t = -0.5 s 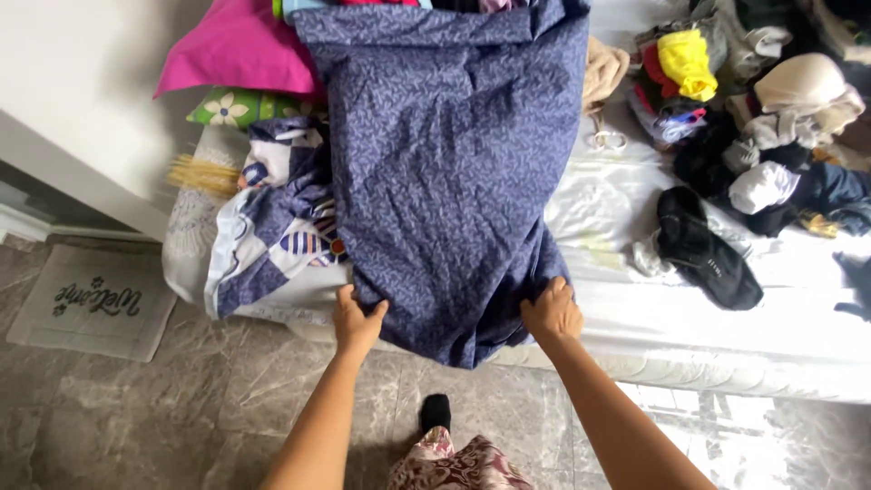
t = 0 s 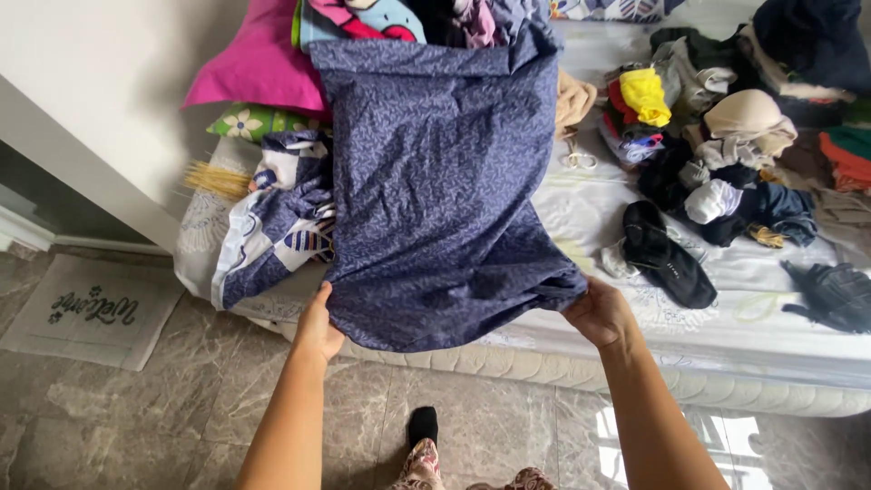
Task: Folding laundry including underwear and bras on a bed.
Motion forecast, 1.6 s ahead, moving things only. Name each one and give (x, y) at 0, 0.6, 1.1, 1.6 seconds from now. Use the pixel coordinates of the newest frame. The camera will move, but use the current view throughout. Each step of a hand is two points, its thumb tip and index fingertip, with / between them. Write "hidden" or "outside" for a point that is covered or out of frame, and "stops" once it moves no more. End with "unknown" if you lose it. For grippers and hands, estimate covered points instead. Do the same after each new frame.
blue-purple patterned cloth: (438, 191) (459, 206) stops
left hand: (328, 281)/(344, 276) (348, 265)/(378, 259) (520, 301)/(511, 293) (513, 277)/(514, 286)
right hand: (579, 276)/(563, 272) (619, 264)/(610, 247) (566, 267)/(558, 263) (552, 275)/(551, 254)

